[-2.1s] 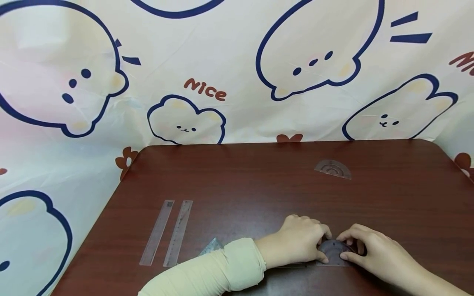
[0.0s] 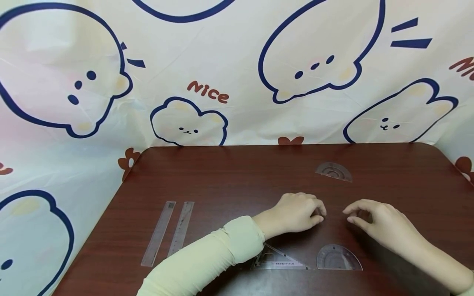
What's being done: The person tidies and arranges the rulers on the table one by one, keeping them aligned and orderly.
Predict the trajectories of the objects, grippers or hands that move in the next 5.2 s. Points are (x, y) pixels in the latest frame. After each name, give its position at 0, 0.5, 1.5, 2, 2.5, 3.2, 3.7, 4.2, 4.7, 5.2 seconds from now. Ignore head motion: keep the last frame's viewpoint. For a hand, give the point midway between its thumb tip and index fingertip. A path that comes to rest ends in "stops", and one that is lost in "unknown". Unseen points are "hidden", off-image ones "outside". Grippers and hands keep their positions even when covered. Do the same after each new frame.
left hand: (319, 217) (313, 199) (318, 178) (320, 172) (321, 169) (322, 173) stops
right hand: (342, 216) (346, 202) (343, 183) (342, 178) (338, 173) (335, 175) (335, 174) (338, 172) (344, 173) (343, 172)

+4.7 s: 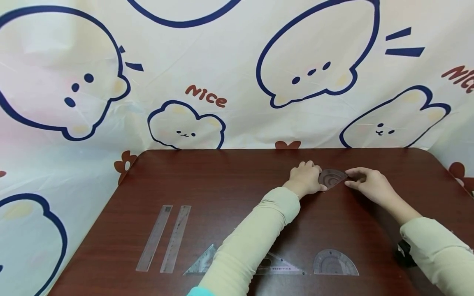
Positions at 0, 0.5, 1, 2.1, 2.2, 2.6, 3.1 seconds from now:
clear protractor with arc cutouts: (331, 178) (331, 179) (332, 177) (348, 180) (350, 183) (358, 192) (364, 203)
left hand: (319, 180) (319, 181) (319, 182) (330, 183) (332, 185) (341, 192) (347, 203)
right hand: (340, 177) (339, 176) (345, 170) (358, 179) (363, 181) (368, 189) (378, 203)

